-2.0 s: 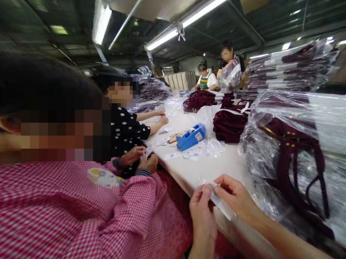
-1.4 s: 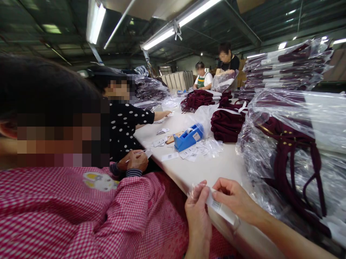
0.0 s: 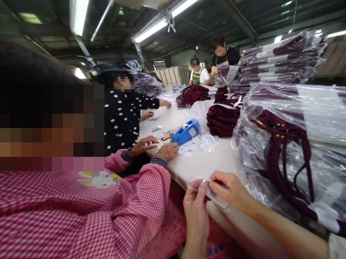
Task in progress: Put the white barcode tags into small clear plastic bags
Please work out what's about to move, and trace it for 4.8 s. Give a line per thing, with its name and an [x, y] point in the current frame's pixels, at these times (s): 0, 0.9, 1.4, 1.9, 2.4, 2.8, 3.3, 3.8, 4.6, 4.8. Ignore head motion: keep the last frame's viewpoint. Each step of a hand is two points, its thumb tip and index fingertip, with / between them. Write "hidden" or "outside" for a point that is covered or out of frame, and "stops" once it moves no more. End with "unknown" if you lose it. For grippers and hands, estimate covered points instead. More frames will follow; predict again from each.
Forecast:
white barcode tag: [216, 197] [219, 196] [219, 195] [219, 194] [222, 183] [222, 181] [223, 181] [218, 173] [212, 170] [210, 170]
small clear plastic bag: [210, 193] [207, 191] [203, 190] [203, 192] [215, 184] [215, 182] [215, 181] [205, 165] hidden hidden
left hand: [205, 186]/[202, 184] [194, 193]/[191, 193] [197, 193]/[192, 193] [195, 193]/[192, 191] [209, 184]/[214, 184] [209, 182]/[212, 177] [214, 179]/[216, 184] [205, 173]/[206, 171] [204, 174]/[208, 174] [206, 181]/[205, 181]
right hand: [211, 184]/[212, 190] [211, 185]/[215, 191] [210, 186]/[214, 192] [212, 187]/[215, 193] [223, 189]/[220, 180] [230, 180]/[230, 186] [230, 182]/[234, 187] [224, 179]/[228, 184] [226, 182]/[219, 186] [224, 182]/[215, 180]

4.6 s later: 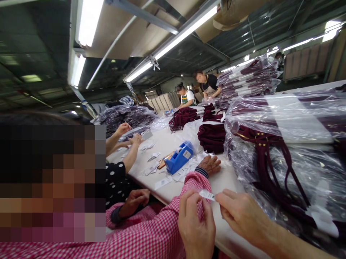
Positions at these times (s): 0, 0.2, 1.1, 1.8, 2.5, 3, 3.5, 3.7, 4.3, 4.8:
white barcode tag: [209, 196] [207, 195] outside outside outside outside [209, 219] [210, 201] [208, 206] [205, 213]
small clear plastic bag: hidden hidden [203, 233] [213, 240] [232, 237] [234, 226] [224, 190] [225, 186] [223, 202] [219, 212]
left hand: [201, 202]/[205, 201] [204, 210]/[204, 209] [190, 234]/[194, 222] outside/[207, 244] outside/[231, 249] outside/[229, 251] [210, 209]/[213, 211] [210, 200]/[213, 197] [223, 208]/[227, 212] [210, 212]/[213, 214]
right hand: [225, 205]/[219, 212] [223, 206]/[215, 205] [201, 237]/[207, 250] [214, 252]/outside [229, 232]/[232, 242] [232, 217]/[232, 225] [219, 187]/[224, 194] [219, 182]/[224, 190] [219, 192]/[223, 203] [219, 207]/[223, 215]

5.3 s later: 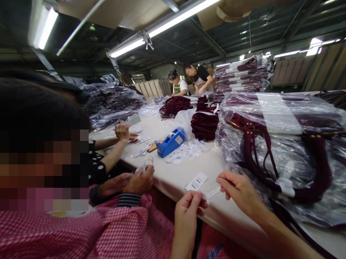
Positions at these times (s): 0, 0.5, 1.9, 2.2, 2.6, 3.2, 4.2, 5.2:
small clear plastic bag: [212, 193] [212, 191] [214, 189] [211, 197] [209, 199] [211, 198] [207, 202] [210, 223]
left hand: [202, 194]/[204, 202] [205, 194]/[202, 198] [192, 195]/[186, 188] [208, 199]/[207, 191] [207, 200]/[203, 200] [198, 206]/[196, 206] [199, 212]/[198, 228] [197, 223]/[199, 224]
right hand: [218, 181]/[218, 190] [220, 184]/[220, 190] [223, 180]/[224, 187] [219, 185]/[222, 193] [220, 187]/[219, 193] [222, 185]/[223, 193] [220, 191]/[221, 200] [222, 211]/[222, 215]

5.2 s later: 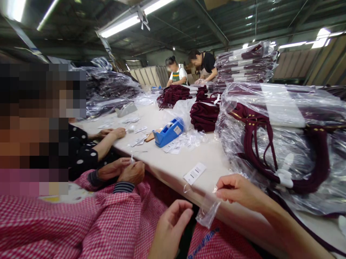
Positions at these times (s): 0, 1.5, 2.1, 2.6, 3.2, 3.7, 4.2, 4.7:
white barcode tag: [195, 173] [192, 177] [204, 175] [205, 205] [218, 203] [229, 191] [228, 204] [223, 216]
small clear plastic bag: [208, 211] [170, 207] [200, 203] [197, 208] [188, 220] [203, 230] [211, 239] [210, 240]
left hand: [195, 210]/[196, 211] [184, 208]/[182, 212] [209, 199]/[207, 205] [203, 221]/[207, 222] [197, 218]/[199, 219] [206, 215]/[218, 219] [213, 237]/[225, 239] [212, 234]/[230, 246]
right hand: [220, 200]/[220, 204] [191, 170]/[192, 170] [201, 161]/[200, 166] [213, 174]/[211, 154] [218, 197]/[228, 206] [230, 185]/[230, 192] [231, 199]/[229, 205] [224, 209]/[225, 214]

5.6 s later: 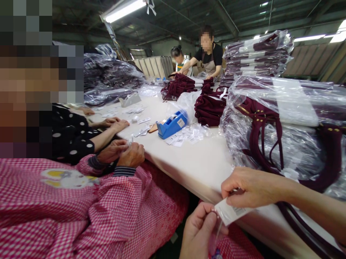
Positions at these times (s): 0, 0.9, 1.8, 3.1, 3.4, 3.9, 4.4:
white barcode tag: [232, 210] [238, 215] [224, 201] [230, 211] [232, 207] [233, 216] [229, 227]
small clear plastic bag: [216, 230] [220, 231] [220, 230] [227, 238] [229, 236] [231, 240] [227, 237]
left hand: [217, 212]/[219, 218] [223, 212]/[225, 214] [222, 212]/[223, 211] [225, 213]/[219, 207] [219, 209]/[222, 206] [231, 220]/[231, 224] [230, 210]/[233, 216]
right hand: [233, 201]/[232, 208] [235, 206]/[233, 213] [230, 190]/[229, 189] [236, 200]/[234, 197] [238, 197]/[237, 194] [238, 204]/[236, 203] [234, 212]/[231, 211]

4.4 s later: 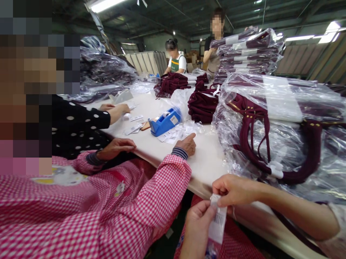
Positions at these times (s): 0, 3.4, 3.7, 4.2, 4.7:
white barcode tag: [217, 219] [162, 160] stops
small clear plastic bag: [216, 229] [162, 160] stops
left hand: [219, 203]/[222, 209] [135, 168]/[147, 169] [151, 173]/[151, 173] [143, 175]/[147, 175] [139, 180]/[144, 174]
right hand: [223, 205]/[221, 204] [183, 160]/[184, 164] [182, 147]/[183, 150] [175, 146]/[175, 150] [160, 146]/[159, 144]

